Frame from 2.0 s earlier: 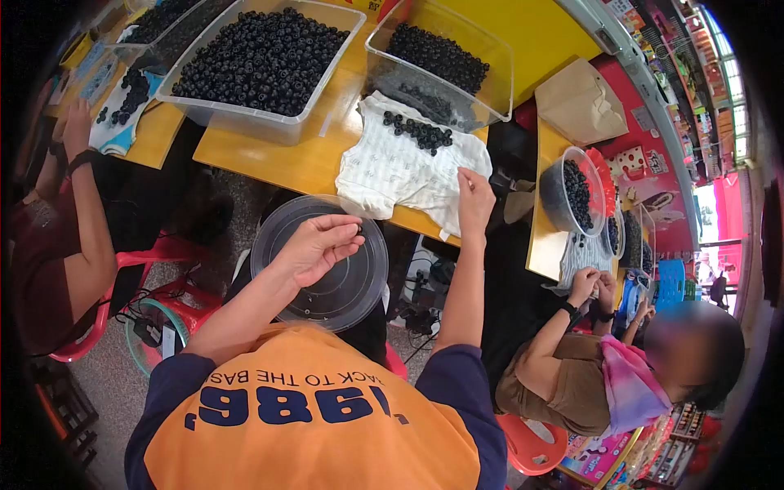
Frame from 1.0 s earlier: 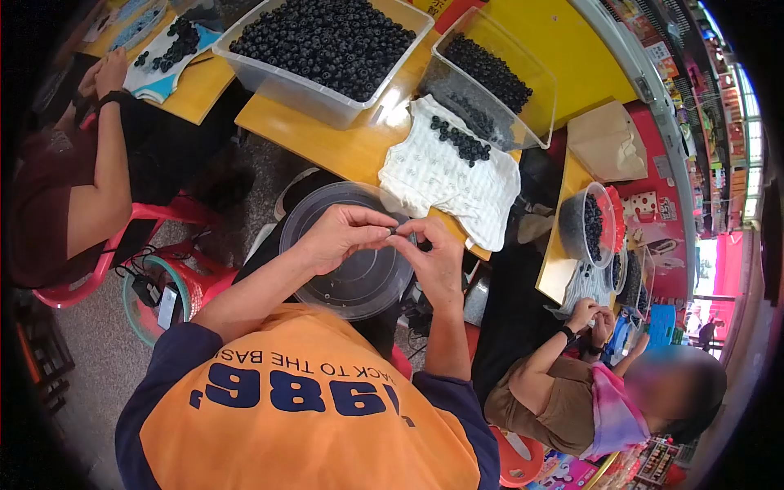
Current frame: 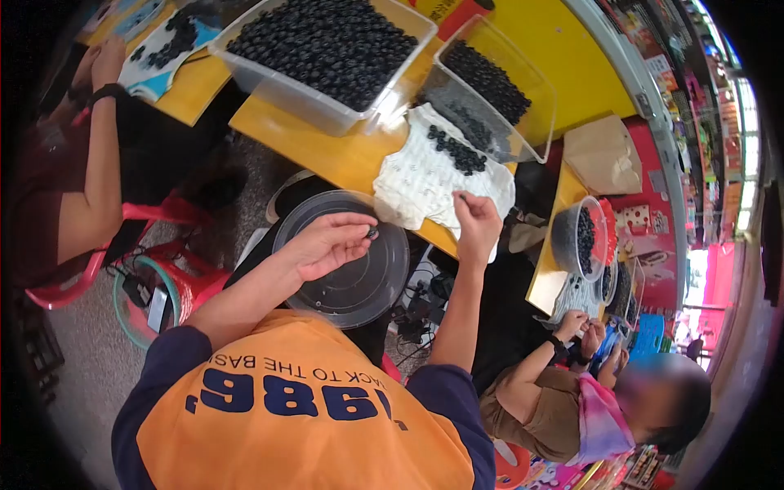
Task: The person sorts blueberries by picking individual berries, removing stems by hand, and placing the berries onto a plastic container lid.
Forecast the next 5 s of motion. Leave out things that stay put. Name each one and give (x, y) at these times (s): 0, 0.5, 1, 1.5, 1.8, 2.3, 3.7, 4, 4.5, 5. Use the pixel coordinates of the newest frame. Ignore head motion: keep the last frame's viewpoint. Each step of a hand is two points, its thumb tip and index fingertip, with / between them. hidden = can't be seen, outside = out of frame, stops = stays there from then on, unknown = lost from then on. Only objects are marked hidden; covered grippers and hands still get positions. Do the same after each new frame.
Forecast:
small black round piece: (372, 233) (364, 236) (359, 236) (361, 242) (359, 243) (350, 261) hidden hidden hidden hidden
small black round piece: hidden hidden hidden hidden hidden hidden (447, 193) (410, 239) (394, 240) (380, 231)
left hand: (362, 227)/(371, 222) (350, 233)/(360, 227) (343, 232)/(353, 226) (347, 238)/(355, 230) (344, 238)/(354, 230) (344, 251)/(349, 238) (410, 211)/(414, 201) (402, 235)/(406, 225) (385, 243)/(391, 236) (371, 227)/(379, 222)
right hand: (460, 197)/(461, 199) (373, 252)/(373, 239) (369, 256)/(375, 241) (366, 254)/(372, 245) (363, 254)/(369, 247) (347, 272)/(349, 249) (440, 203)/(453, 192) (408, 247)/(420, 230) (482, 209)/(480, 208) (480, 212)/(482, 208)

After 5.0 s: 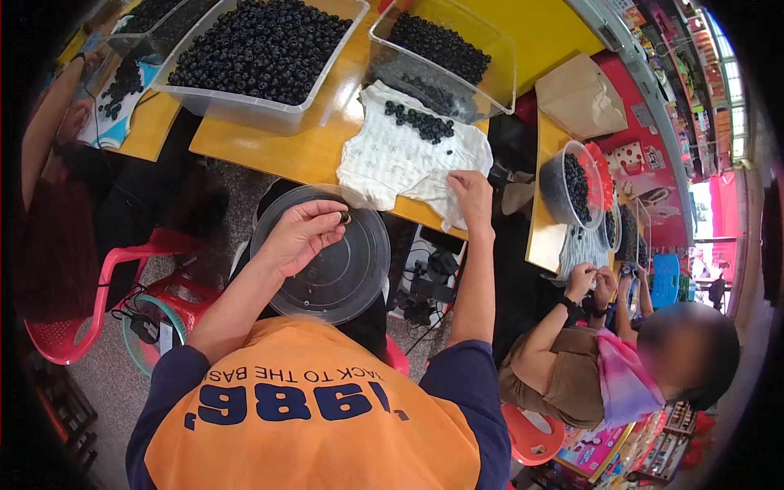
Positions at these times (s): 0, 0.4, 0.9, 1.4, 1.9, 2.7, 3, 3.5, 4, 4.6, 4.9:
small black round piece: (344, 218) (346, 220) (339, 226) (339, 222) (330, 217) (323, 233) (324, 239) (322, 259) (315, 269) (325, 249) (324, 249)
left hand: (334, 217)/(341, 209) (332, 219)/(343, 210) (325, 227)/(332, 217) (324, 223)/(332, 214) (316, 217)/(324, 208) (307, 231)/(318, 223) (308, 235)/(321, 228) (313, 251)/(326, 230) (310, 263)/(322, 241) (317, 244)/(322, 237) (315, 246)/(318, 240)
right hand: (454, 178)/(456, 174) (434, 183)/(435, 179) (350, 235)/(350, 225) (446, 163)/(445, 155) (446, 158)/(443, 155) (345, 246)/(348, 232) (337, 252)/(340, 243) (326, 271)/(328, 245) (318, 279)/(315, 259) (330, 261)/(333, 253) (330, 257)/(331, 248)

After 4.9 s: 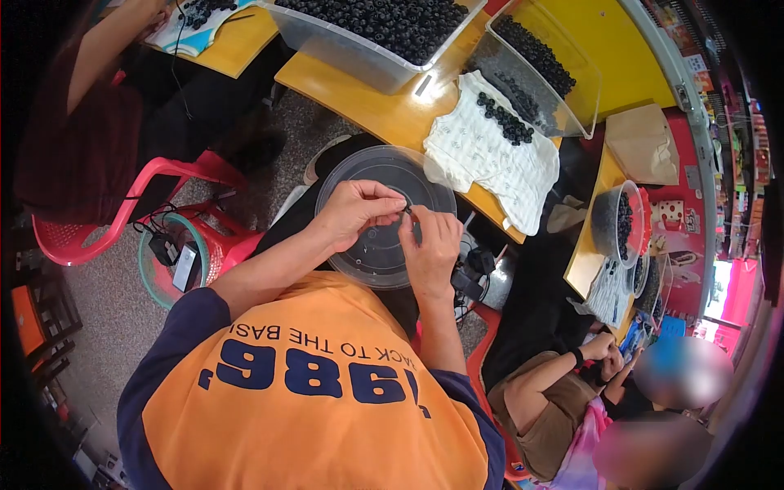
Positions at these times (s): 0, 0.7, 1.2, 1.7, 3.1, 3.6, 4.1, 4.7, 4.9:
small black round piece: hidden hidden hidden hidden (492, 110) (495, 140) (453, 183) (430, 208) (418, 218)
left hand: (399, 204)/(402, 200) (389, 203)/(393, 200) (391, 214)/(394, 204) (400, 212)/(408, 199) (494, 118)/(495, 111) (487, 135)/(493, 133) (439, 176)/(453, 171) (421, 203)/(432, 202) (413, 210)/(424, 210)
right hand: (410, 219)/(417, 210) (394, 224)/(396, 226) (397, 235)/(400, 211) (409, 236)/(420, 209) (523, 205)/(527, 202) (521, 207)/(523, 202) (466, 199)/(475, 188) (429, 215)/(440, 199) (461, 199)/(458, 178)

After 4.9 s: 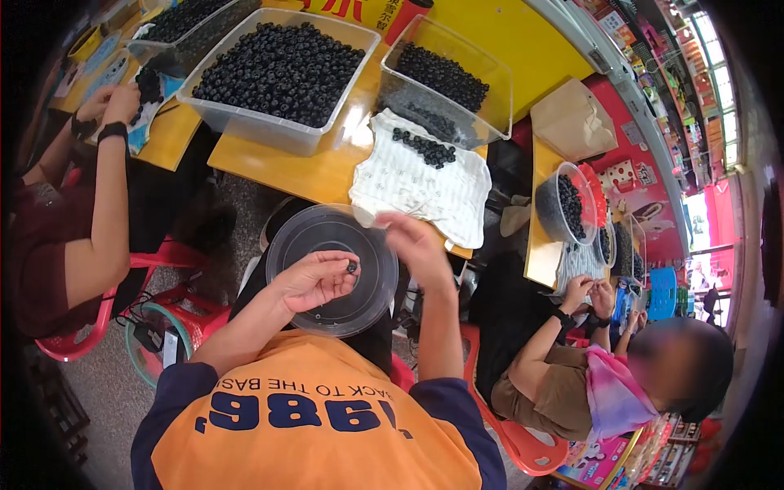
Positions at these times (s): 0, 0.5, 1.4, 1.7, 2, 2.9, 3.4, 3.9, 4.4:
small black round piece: (352, 266) (344, 250) (362, 229) (355, 234) (341, 238) (342, 245) (342, 249) (336, 274) (345, 147)
tiny black cap: hidden hidden (422, 210) (392, 219) (377, 237) (348, 248) hidden hidden hidden
left hand: (345, 260)/(355, 258) (334, 245)/(346, 241) (350, 228)/(359, 217) (340, 234)/(351, 223) (326, 239)/(338, 229) (328, 243)/(335, 232) (332, 244)/(340, 236) (333, 269)/(332, 248) (337, 151)/(343, 139)
right hand: (385, 239)/(379, 220) (441, 166)/(446, 166) (429, 211)/(423, 201) (399, 221)/(389, 211) (379, 243)/(379, 227) (350, 255)/(354, 244) (345, 261)/(350, 249) (338, 283)/(337, 264) (429, 204)/(428, 192)

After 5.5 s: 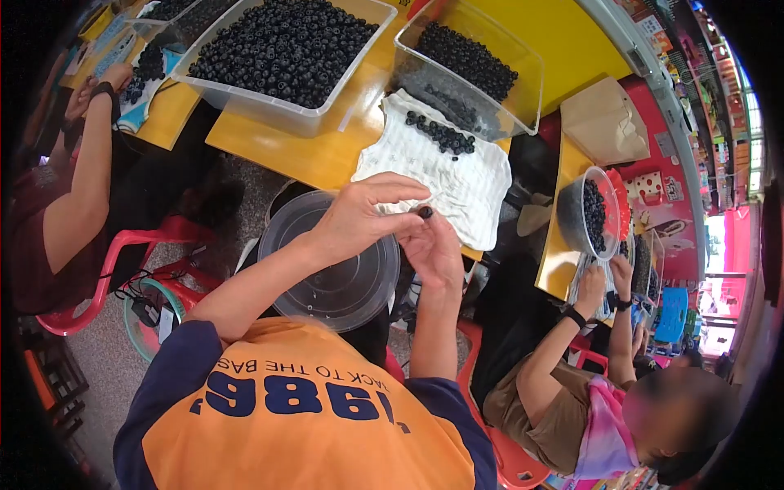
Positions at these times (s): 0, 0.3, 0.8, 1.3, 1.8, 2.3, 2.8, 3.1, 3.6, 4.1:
small black round piece: (425, 212) (411, 232) (401, 229) (387, 240) (377, 243) (369, 239) (363, 237) (353, 218) (356, 220) (351, 229)
left hand: (414, 219)/(426, 195) (405, 244)/(414, 226) (387, 245)/(401, 227) (381, 248)/(403, 221) (372, 249)/(392, 215) (364, 244)/(375, 205) (361, 251)/(371, 217) (346, 224)/(355, 208) (346, 222)/(356, 208) (339, 230)/(350, 216)
right hand: (432, 215)/(420, 208) (414, 231)/(401, 221) (398, 240)/(395, 231) (396, 241)/(394, 231) (385, 246)/(384, 239) (377, 246)/(374, 235) (383, 253)/(382, 246) (479, 190)/(479, 185) (452, 207)/(456, 204) (362, 242)/(367, 230)

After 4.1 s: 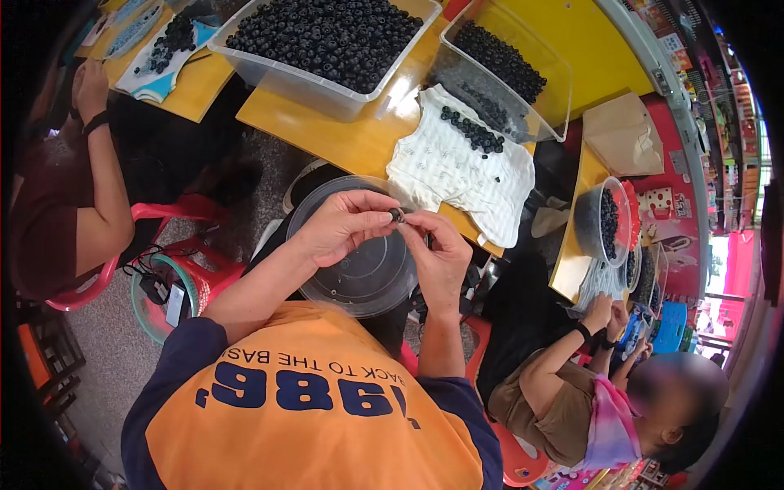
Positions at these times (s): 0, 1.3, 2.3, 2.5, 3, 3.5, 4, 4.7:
small black round piece: (396, 216) (372, 251) (339, 372) (343, 359) (348, 335) (347, 330) stops
left hand: (383, 216)/(394, 203) (362, 245)/(376, 238) (323, 371)/(335, 359) (330, 357)/(342, 344) (335, 337)/(346, 326) (335, 335)/(344, 323) (333, 322)/(343, 312) (335, 329)/(345, 315)
right hand: (405, 229)/(412, 218) (506, 183)/(508, 178) (353, 380)/(355, 375) (355, 370)/(356, 365) (358, 345)/(360, 336) (350, 336)/(352, 328) stops

